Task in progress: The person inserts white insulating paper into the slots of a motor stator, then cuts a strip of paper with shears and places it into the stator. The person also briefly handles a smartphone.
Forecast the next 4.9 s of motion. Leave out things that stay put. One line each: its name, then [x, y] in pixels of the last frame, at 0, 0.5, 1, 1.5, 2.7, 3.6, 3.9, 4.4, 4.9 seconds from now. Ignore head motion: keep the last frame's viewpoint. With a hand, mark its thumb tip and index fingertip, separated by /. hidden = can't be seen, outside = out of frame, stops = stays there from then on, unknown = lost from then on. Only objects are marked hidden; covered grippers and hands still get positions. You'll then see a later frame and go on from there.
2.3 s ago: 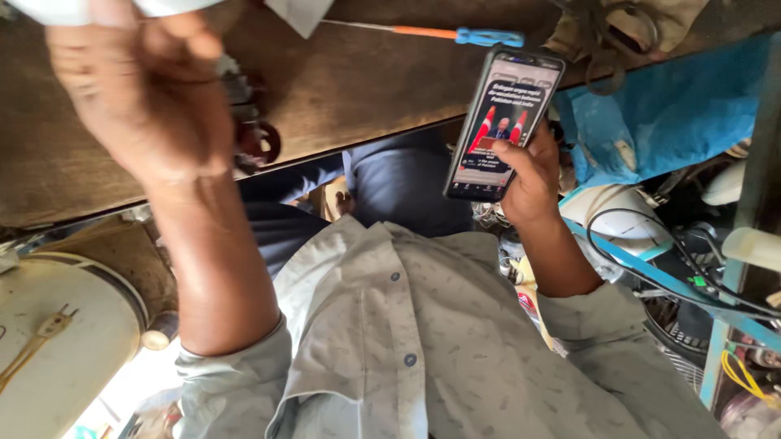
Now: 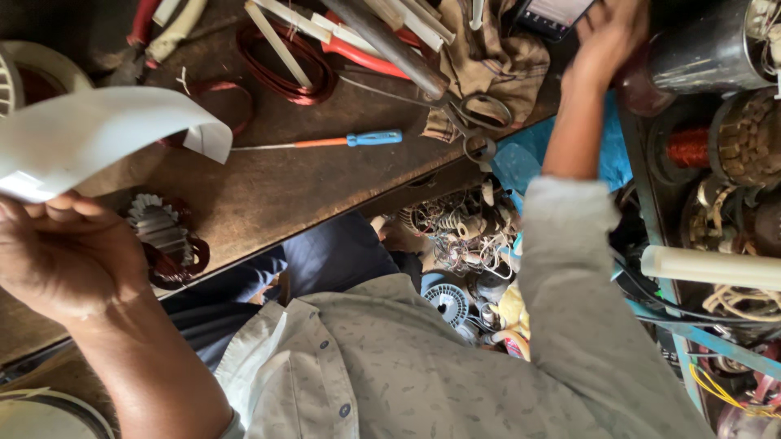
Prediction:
large metal shears: [451, 112] [451, 112] [451, 112] [433, 103] [516, 164] [322, 193] [320, 199] stops
long white insulating paper sheet: [110, 124] [93, 135] [173, 106] [186, 107] [209, 128] [212, 156] [239, 156] [233, 159] [227, 161]
narrow white paper strip: [24, 185] [44, 185] [213, 121] [200, 134] [233, 124] [249, 134] hidden hidden hidden
left hand: [3, 210]/[35, 210] [15, 202]/[39, 198] [187, 131]/[201, 127] [205, 128]/[214, 122] [237, 126]/[249, 118] [252, 141]/[260, 130] [255, 144]/[267, 138] [259, 155]/[268, 154] [258, 154]/[270, 153]
right hand: outside [381, 149]/[379, 130] [390, 158]/[388, 134] [444, 122]/[448, 108] [542, 217]/[540, 206] [330, 257]/[342, 232] [329, 258]/[339, 233] [320, 259]/[338, 241] [319, 255]/[338, 243]

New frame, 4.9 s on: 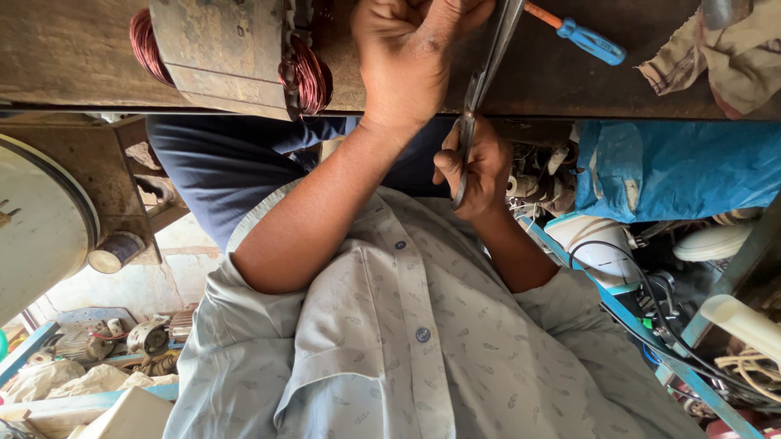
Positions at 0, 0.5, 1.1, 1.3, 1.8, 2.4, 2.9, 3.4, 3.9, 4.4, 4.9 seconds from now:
large metal shears: [473, 95] [474, 91] [509, 72] [583, 40] outside outside [598, 1] [577, 28] [573, 32] outside outside
long white insulating paper sheet: outside outside [635, 9] [635, 9] outside outside stops
small white paper piece: hidden hidden outside [435, 4] outside [492, 54] [496, 61] [496, 62] [494, 62] [500, 48] [501, 40]
narrow white paper strip: hidden outside outside [416, 22] [409, 10] [466, 67] [471, 72] [471, 75] [469, 72] [472, 56] [475, 51]
left hand: outside outside outside/[449, 3] [442, 25]/[444, 32] [433, 17]/[433, 20] [479, 85]/[465, 95] [470, 67]/[473, 69] [469, 64]/[473, 68] [466, 60]/[473, 65] [471, 73]/[459, 34] [472, 85]/[474, 38]
right hand: [439, 155]/[449, 150] [438, 152]/[447, 149] [454, 136]/[477, 129] [505, 87]/[540, 100] outside [491, 98]/[534, 95] [489, 103]/[532, 107] [487, 106]/[529, 112] [484, 106]/[524, 104] [489, 100]/[536, 84] [487, 93]/[527, 94]

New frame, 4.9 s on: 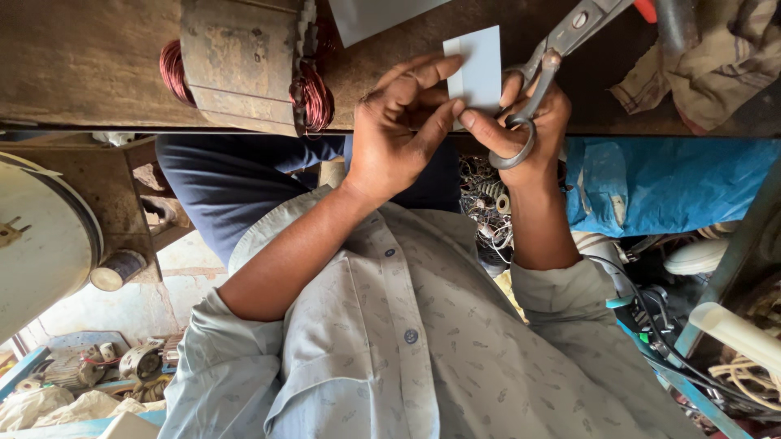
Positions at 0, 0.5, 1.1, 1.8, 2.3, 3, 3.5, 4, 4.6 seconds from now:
large metal shears: [576, 24] [576, 108] [469, 167] [470, 165] [471, 156] [475, 147] [466, 149] [465, 155] [465, 138]
small white paper piece: [478, 68] [472, 59] [495, 61] [500, 74] [498, 65] [509, 69] [512, 66] [519, 81] [511, 55]
narrow white paper strip: [455, 78] [448, 68] [473, 70] [477, 78] [475, 71] [485, 76] [490, 74] [496, 86] [489, 68]
left hand: [454, 108]/[454, 67] [446, 92]/[445, 61] [468, 92]/[471, 49] [473, 93]/[474, 67] [471, 93]/[473, 48] [478, 97]/[482, 58] [478, 95]/[484, 51] [484, 108]/[490, 68] [478, 89]/[484, 46]
right hand: [468, 115]/[505, 116] [505, 179]/[516, 164] [465, 248]/[464, 228] [458, 243]/[468, 228] [449, 236]/[466, 224] [451, 222]/[465, 214] [451, 219]/[464, 216] [456, 226]/[460, 206] [451, 195]/[457, 196]

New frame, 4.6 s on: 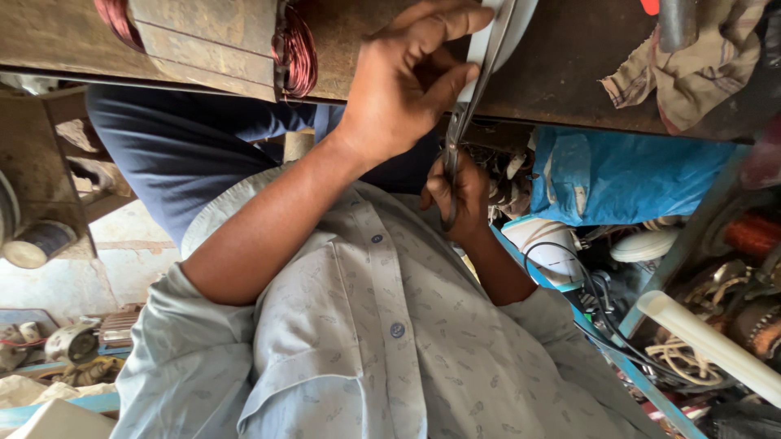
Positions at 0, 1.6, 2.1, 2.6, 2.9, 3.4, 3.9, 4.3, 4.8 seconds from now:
large metal shears: [460, 119] [538, 26] stops
small white paper piece: [506, 34] [470, 31] [470, 31] [470, 31] [462, 27] [485, 97] [480, 49] [489, 63] [455, 114]
narrow white paper strip: [480, 46] [425, 20] [424, 25] outside outside stops
left hand: [471, 68]/[483, 20] [429, 60]/outside [425, 47]/outside outside [446, 47]/outside [440, 146]/[456, 88] [462, 86]/[475, 25] [451, 113]/[455, 93] [447, 135]/[446, 113]
right hand: [432, 178]/[436, 179] [733, 36]/[748, 34] unknown

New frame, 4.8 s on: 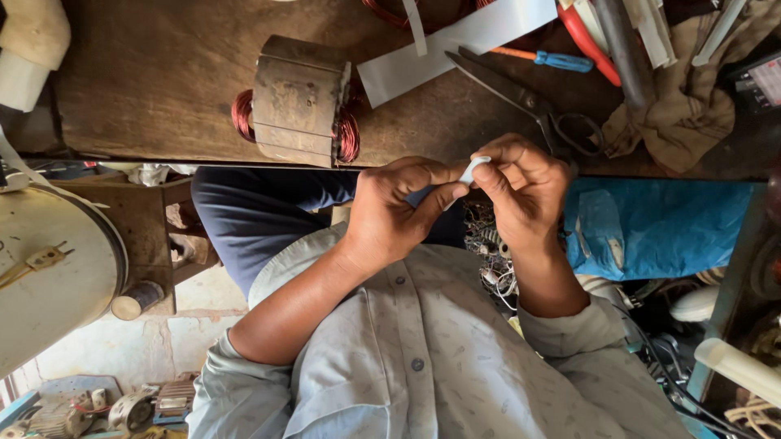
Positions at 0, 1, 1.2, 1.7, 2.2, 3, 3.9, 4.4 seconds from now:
large metal shears: [530, 101] [530, 101] [530, 101] [530, 101] [530, 101] [536, 108] [558, 193] [483, 187]
small white paper piece: [471, 174] [457, 209] [467, 151] [464, 173] [477, 190] [436, 170] [486, 108] [499, 102]
left hand: [463, 190]/[460, 173] [453, 205]/[460, 200] [450, 185]/[453, 156] [456, 185]/[460, 174] [469, 204]/[477, 188] [449, 190]/[435, 170] [475, 146]/[475, 103] [492, 134]/[489, 97]
right hand: [479, 167]/[480, 157] [484, 179]/[478, 176] [468, 178]/[470, 177] [474, 182]/[476, 174] [493, 174]/[493, 172] [536, 151]/[556, 132] [517, 251]/[518, 248] [469, 266]/[461, 241]

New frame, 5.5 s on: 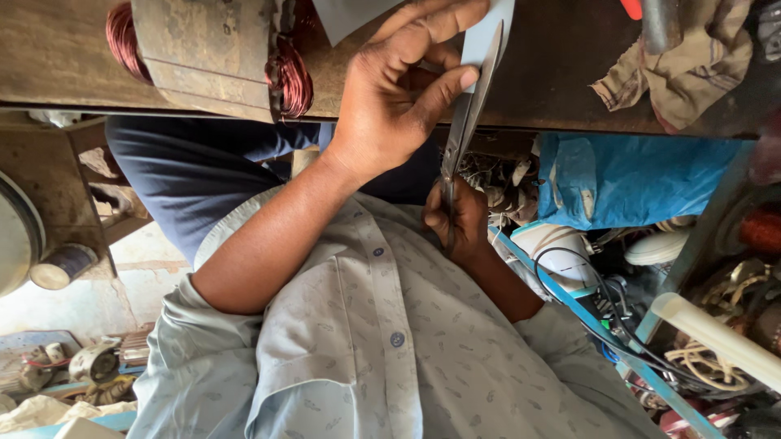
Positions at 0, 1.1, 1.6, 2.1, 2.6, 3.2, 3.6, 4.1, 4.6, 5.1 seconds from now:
large metal shears: [456, 140] [463, 150] [462, 142] [466, 125] [550, 58] stops
small white paper piece: [486, 43] [498, 73] [491, 70] [477, 57] [441, 150] [357, 181] [348, 196] [333, 176] [303, 34] [300, 17]
left hand: [475, 77]/[476, 21] [481, 111]/[491, 65] [478, 104]/[490, 57] [468, 95]/[479, 35] [423, 180]/[425, 94] [364, 191]/[336, 139] [357, 212]/[335, 161] [308, 187]/[309, 188] [127, 2]/[122, 42] [160, 6]/[158, 27]
right hand: [429, 219]/[436, 206] [437, 207]/[439, 191] [433, 199]/[436, 192] [437, 178]/[448, 181] [545, 146]/[557, 111] [369, 201]/[373, 169] [354, 203]/[363, 176] [347, 166]/[351, 155] [332, 52]/[329, 45] [315, 47]/[306, 38]

